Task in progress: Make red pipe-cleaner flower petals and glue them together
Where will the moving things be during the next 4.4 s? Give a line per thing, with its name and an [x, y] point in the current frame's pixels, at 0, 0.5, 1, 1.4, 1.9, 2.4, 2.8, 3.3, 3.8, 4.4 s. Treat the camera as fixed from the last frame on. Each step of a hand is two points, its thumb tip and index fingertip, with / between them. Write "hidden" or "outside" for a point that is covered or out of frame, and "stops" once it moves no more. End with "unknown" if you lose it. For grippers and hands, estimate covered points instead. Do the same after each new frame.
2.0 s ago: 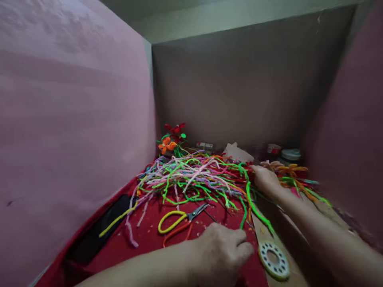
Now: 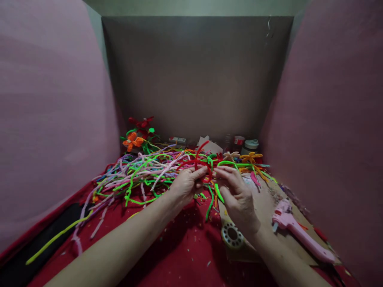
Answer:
red pipe cleaner: [199, 157] [203, 181] [195, 185] [196, 188] [195, 185] [196, 190] [199, 190] [193, 197] [180, 211] [200, 187]
left hand: [209, 167]/[206, 172] [219, 188]/[218, 188] [209, 189]/[210, 187] [210, 193]/[207, 198] [204, 188]/[192, 200] [211, 195]/[200, 201] [208, 196]/[202, 199] [192, 183]/[190, 189] [172, 163]/[171, 166] [207, 198]/[201, 204]
right hand: [219, 182]/[214, 171] [209, 190]/[205, 196] [210, 193]/[207, 194] [207, 201]/[208, 199] [200, 211]/[205, 217] [201, 206]/[202, 212] [201, 207]/[204, 213] [195, 218]/[201, 226] [190, 237]/[195, 243] [201, 207]/[204, 215]

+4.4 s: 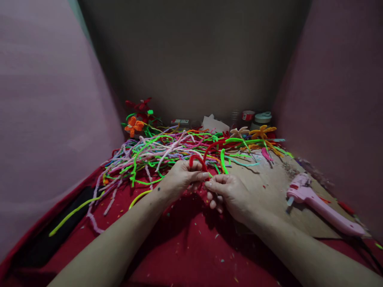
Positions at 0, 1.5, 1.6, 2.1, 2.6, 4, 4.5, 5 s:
red pipe cleaner: [202, 163] [201, 162] [205, 161] [218, 171] [208, 175] [203, 172] [208, 184] [204, 186]
left hand: [211, 174]/[205, 181] [214, 172]/[210, 172] [213, 172]/[211, 171] [206, 181]/[208, 183] [209, 177]/[202, 184] [205, 173]/[196, 183] [205, 174]/[201, 183] [208, 173]/[205, 182]
right hand: [205, 183]/[208, 192] [213, 177]/[212, 181] [214, 177]/[211, 180] [213, 182]/[216, 188] [216, 180]/[211, 185] [215, 174]/[204, 169] [208, 182]/[207, 193] [204, 184]/[206, 191]

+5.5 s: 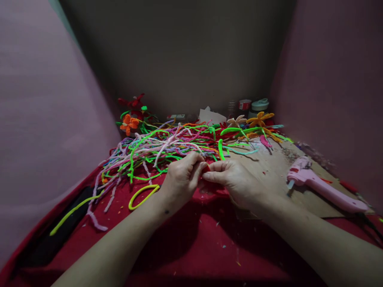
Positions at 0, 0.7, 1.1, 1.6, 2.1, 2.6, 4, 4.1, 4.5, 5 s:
red pipe cleaner: [204, 171] [203, 169] [213, 164] [217, 159] [210, 163] [213, 160] [213, 165] [213, 165] [209, 155] [208, 153]
left hand: [204, 165]/[204, 169] [204, 160]/[202, 166] [205, 162]/[205, 160] [212, 177]/[216, 181] [206, 172]/[207, 174] [209, 179]/[216, 177] [217, 173]/[212, 169] [214, 169]/[212, 172] [204, 160]/[202, 164] [207, 163]/[205, 165]
right hand: [202, 176]/[202, 179] [202, 177]/[202, 177] [208, 164]/[211, 166] [213, 163]/[218, 165] [209, 165]/[213, 171] [210, 167]/[213, 174] [213, 157]/[215, 165] [213, 158]/[215, 162] [205, 170]/[212, 181] [213, 153]/[214, 158]

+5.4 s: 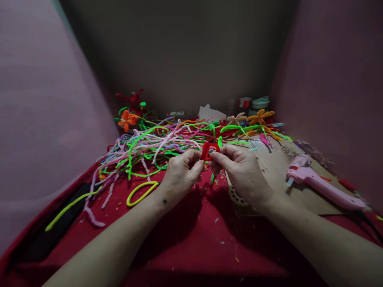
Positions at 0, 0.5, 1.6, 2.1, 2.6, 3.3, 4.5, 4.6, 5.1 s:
red pipe cleaner: [208, 150] [210, 151] [209, 161] [212, 162] [213, 164] [206, 162] [205, 168] [204, 168] [203, 171]
left hand: [204, 163]/[206, 162] [208, 161]/[211, 155] [212, 170]/[215, 171] [199, 173]/[203, 176] [207, 179]/[209, 172] [207, 159]/[209, 157] [209, 163]/[201, 170] stops
right hand: [211, 152]/[212, 160] [210, 153]/[215, 160] [212, 152]/[210, 155] [214, 151]/[217, 159] [213, 152]/[218, 159] [205, 167]/[209, 181] [208, 172]/[206, 180] [208, 172]/[206, 179] [208, 174]/[204, 177]

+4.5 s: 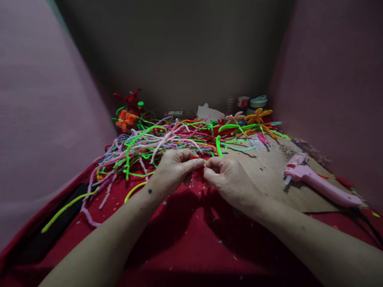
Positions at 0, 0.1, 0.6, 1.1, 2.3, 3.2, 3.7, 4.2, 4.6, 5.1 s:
red pipe cleaner: [202, 167] [202, 168] [201, 170] [201, 173] [202, 177] [211, 153] [211, 155] [209, 160] [204, 174] [206, 178]
left hand: [206, 162]/[199, 169] [206, 163]/[198, 170] [204, 162]/[199, 172] [204, 164]/[197, 172] [203, 160]/[202, 165] [208, 161]/[208, 161] [216, 171]/[211, 174] [203, 160]/[203, 163] [206, 165]/[206, 168] [206, 164]/[205, 168]
right hand: [206, 171]/[204, 179] [205, 171]/[204, 179] [205, 174]/[202, 176] [205, 179]/[201, 182] [199, 179]/[207, 186] [209, 152]/[214, 162] [208, 157]/[209, 166] [204, 163]/[210, 173] [200, 178]/[205, 184] [200, 177]/[208, 181]

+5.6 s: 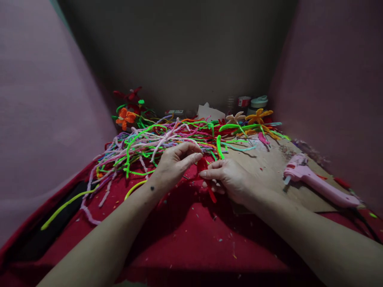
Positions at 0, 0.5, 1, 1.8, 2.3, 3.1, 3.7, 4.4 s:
red pipe cleaner: [205, 172] [206, 184] [205, 174] [214, 155] [212, 155] [213, 156] [215, 156] [215, 152]
left hand: [203, 155]/[203, 154] [205, 166]/[204, 169] [199, 152]/[199, 157] [200, 154]/[197, 158] [213, 164]/[210, 161] [207, 159]/[207, 162] [209, 168]/[207, 173] [205, 155]/[209, 157]
right hand: [201, 175]/[211, 179] [199, 177]/[204, 183] [200, 174]/[210, 181] [211, 152]/[214, 155] [211, 160]/[215, 161] [209, 162]/[212, 165] [210, 161]/[210, 168] [209, 159]/[215, 160]

